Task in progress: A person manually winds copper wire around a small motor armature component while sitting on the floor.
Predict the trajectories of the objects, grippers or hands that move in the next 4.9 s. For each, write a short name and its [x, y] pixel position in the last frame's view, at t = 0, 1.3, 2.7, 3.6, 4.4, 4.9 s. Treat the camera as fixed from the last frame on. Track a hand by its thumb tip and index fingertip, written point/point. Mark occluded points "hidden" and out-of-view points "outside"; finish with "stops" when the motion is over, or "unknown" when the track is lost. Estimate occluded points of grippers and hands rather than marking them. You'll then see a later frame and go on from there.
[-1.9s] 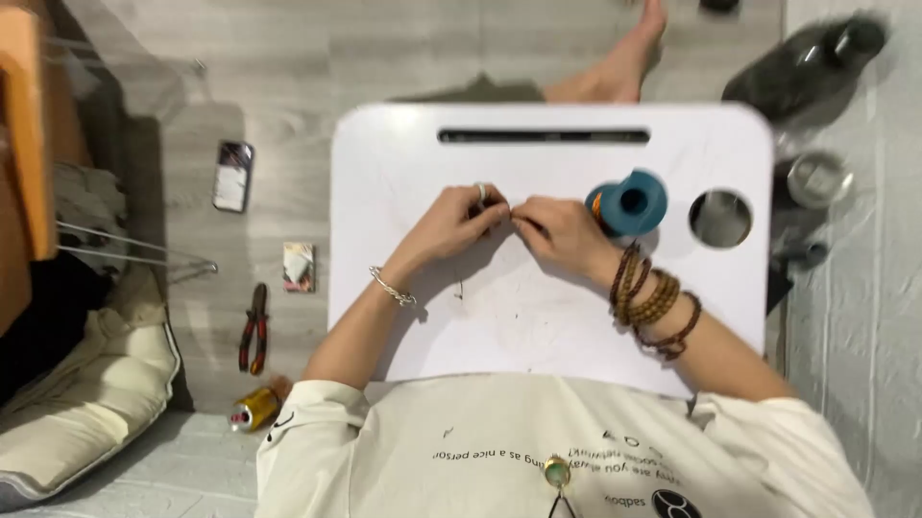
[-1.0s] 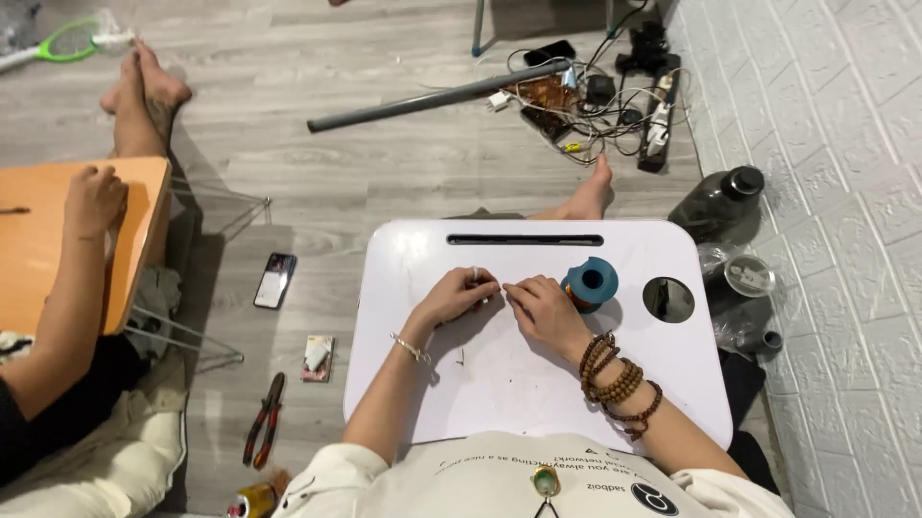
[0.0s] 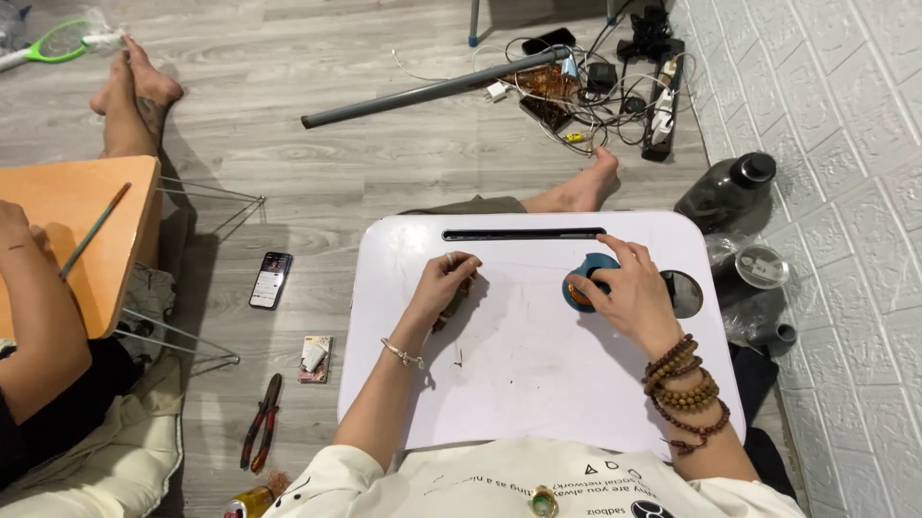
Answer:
small dark armature with copper coil: [461, 288] [524, 230] [516, 247] [549, 272] [520, 265] [524, 257]
thin copper wire strand: hidden hidden [560, 236] [563, 262] hidden hidden
left hand: [477, 262]/[480, 266] [522, 242]/[525, 223] [526, 256]/[531, 251] [542, 280]/[536, 265] [520, 272]/[509, 273] [520, 270]/[519, 271]
right hand: [569, 274]/[593, 288] [526, 252]/[517, 216] [579, 240]/[585, 231] [564, 258]/[571, 247] [556, 262]/[545, 261] [552, 268]/[539, 263]

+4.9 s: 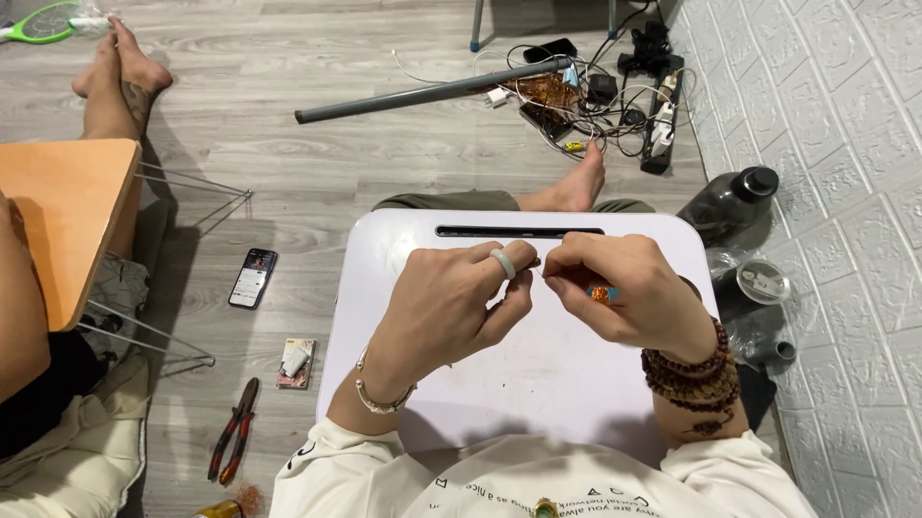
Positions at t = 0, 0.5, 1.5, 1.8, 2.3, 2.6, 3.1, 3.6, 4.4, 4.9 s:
small dark armature with copper coil: [527, 265] [525, 273] [521, 257] [522, 258] [521, 262] [530, 265] [542, 270] [539, 275] [548, 286] [554, 286]
thin copper wire strand: hidden hidden [556, 263] [558, 264] [561, 267] [563, 268] [566, 270] [564, 275] [570, 279] [574, 279]
left hand: [523, 279]/[521, 280] [530, 270]/[523, 287] [537, 250]/[552, 259] [539, 254]/[555, 266] [536, 265]/[549, 268] [535, 272]/[553, 275] [544, 277]/[554, 274] [540, 286]/[552, 283] [543, 295]/[551, 297] [549, 292]/[554, 288]
right hand: [555, 278]/[542, 272] [557, 283]/[538, 282] [570, 267]/[554, 268] [570, 268]/[557, 269] [575, 283]/[570, 268] [577, 286]/[571, 268] [579, 284]/[575, 267] [577, 289]/[574, 271] [583, 285]/[582, 272] [587, 281]/[585, 272]

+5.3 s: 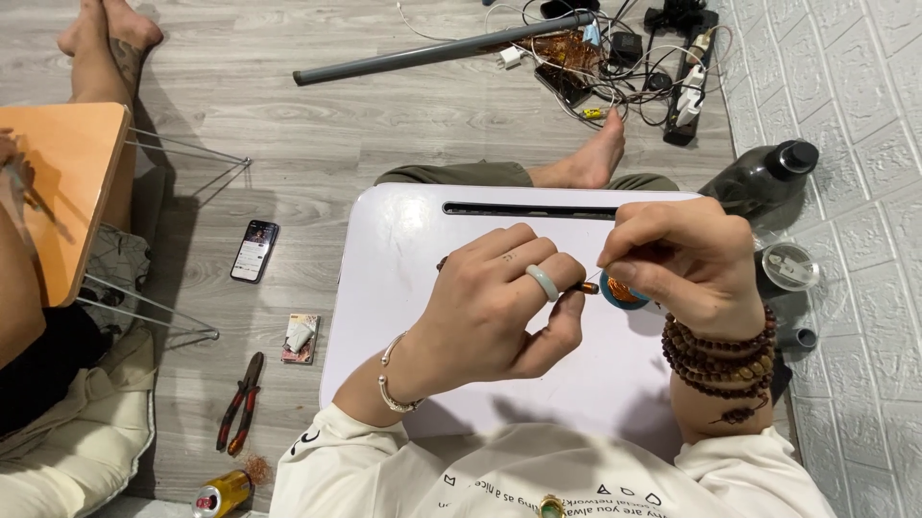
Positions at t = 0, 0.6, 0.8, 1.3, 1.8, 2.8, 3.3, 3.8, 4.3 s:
small dark armature with copper coil: [578, 288] [583, 291] [591, 287] [582, 272] [580, 254] [562, 264] [559, 263] [566, 261] [587, 263]
thin copper wire strand: [596, 275] [599, 279] [601, 277] [600, 265] [597, 251] [591, 260] [587, 258] [591, 257] [601, 258]
left hand: [569, 291]/[570, 291] [572, 296]/[575, 294] [581, 297]/[588, 288] [577, 283]/[582, 278] [575, 263]/[581, 284] [580, 274]/[576, 298] [576, 272]/[573, 299] [574, 268]/[582, 280] [589, 268]/[588, 256]
right hand: [618, 274]/[612, 265] [617, 277]/[612, 271] [621, 272]/[616, 266] [615, 268]/[612, 259] [617, 256]/[616, 243] [611, 274]/[612, 259] [608, 271]/[611, 259] [607, 271]/[611, 255] [618, 264]/[615, 252]

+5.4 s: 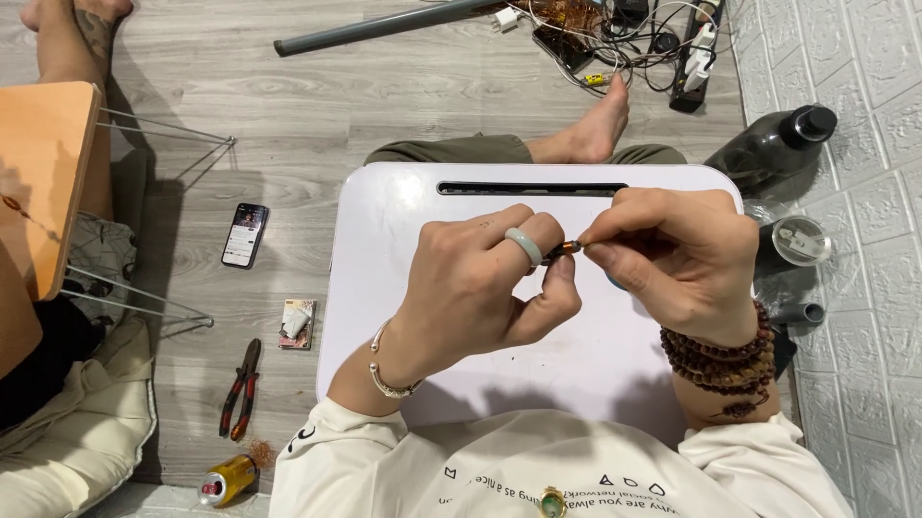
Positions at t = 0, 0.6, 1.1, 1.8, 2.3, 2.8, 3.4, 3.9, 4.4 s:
small dark armature with copper coil: [559, 250] [571, 273] [588, 290] [577, 262] [553, 229] [545, 225] [544, 227] [542, 223] [525, 235]
thin copper wire strand: [582, 243] [586, 255] [595, 268] [595, 249] [584, 226] [569, 222] [566, 225] [565, 220] [562, 233]
left hand: [556, 254]/[545, 257] [563, 270]/[549, 275] [579, 285]/[563, 282] [561, 270]/[571, 263] [560, 241]/[574, 235] [547, 217]/[564, 248] [543, 224]/[559, 255] [541, 229]/[562, 251] [539, 239]/[548, 250]
right hand: [592, 255]/[597, 242] [603, 254]/[604, 241] [604, 261]/[607, 251] [614, 252]/[611, 240] [601, 240]/[604, 226] [589, 227]/[582, 230] [582, 227]/[575, 227] [584, 228]/[571, 228] [587, 241]/[572, 246]

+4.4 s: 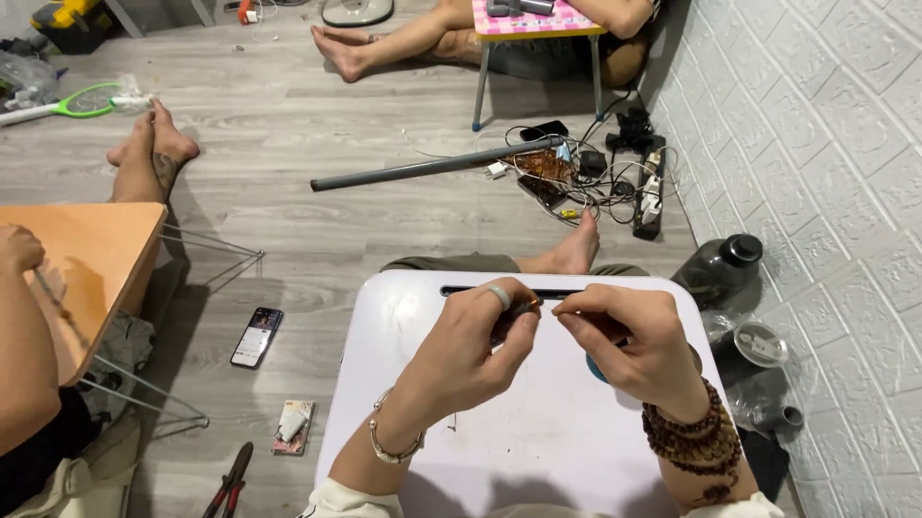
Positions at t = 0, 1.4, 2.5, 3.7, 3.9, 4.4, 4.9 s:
small dark armature with copper coil: [521, 307] [532, 307] [546, 325] [557, 311] [549, 304] [519, 288] [536, 305]
left hand: [532, 309]/[539, 320] [537, 311]/[536, 328] [544, 331]/[537, 340] [547, 313]/[562, 300] [540, 307]/[555, 291] [522, 293]/[538, 276] [540, 305]/[557, 295]
right hand: [568, 312]/[557, 316] [575, 324]/[555, 329] [584, 308]/[565, 312] [577, 290]/[572, 301] [569, 285]/[565, 295] [576, 291]/[561, 253] [552, 314]/[550, 312]

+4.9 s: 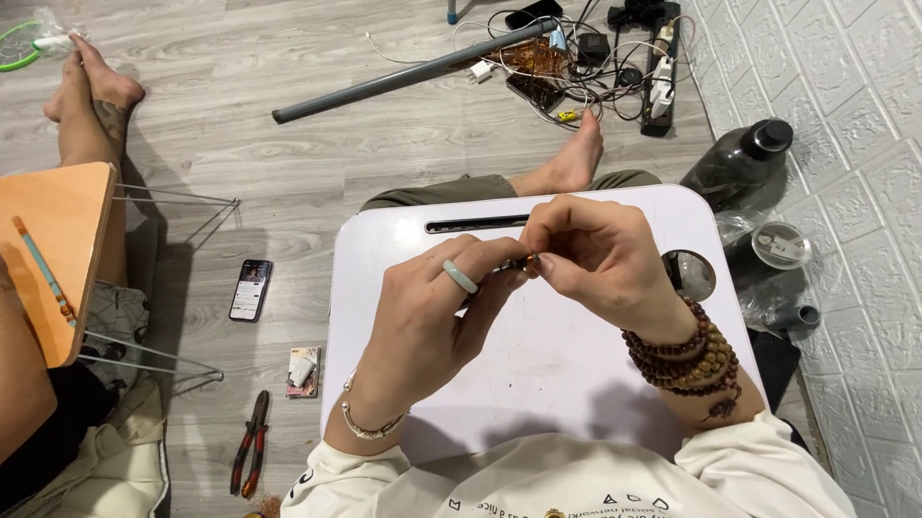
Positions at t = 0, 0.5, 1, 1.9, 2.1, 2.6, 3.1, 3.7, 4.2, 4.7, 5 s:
small dark armature with copper coil: [510, 265] [514, 265] [509, 260] [470, 262] [469, 268] [450, 287] [482, 288] [500, 259] [530, 288] [534, 323] [517, 314]
thin copper wire strand: [533, 258] [527, 252] [518, 237] [500, 222] [499, 224] [487, 240] [497, 247] [520, 262] [538, 280] [544, 305] [531, 301]
left hand: [516, 264]/[534, 252] [516, 266]/[538, 254] [516, 275]/[523, 248] [484, 276]/[485, 254] [485, 285]/[489, 258] [467, 303]/[465, 277] [488, 306]/[497, 279] [505, 277]/[503, 244] [526, 302]/[512, 285] [526, 334]/[523, 315] [508, 320]/[494, 317]
right hand: [536, 266]/[534, 263] [529, 249]/[531, 254] [520, 221]/[517, 216] [511, 189]/[513, 193] [508, 187]/[506, 195] [499, 196]/[498, 200] [544, 263]/[507, 200] [535, 274]/[528, 266] [554, 286]/[546, 277] [559, 296]/[552, 288] [552, 300]/[542, 292]

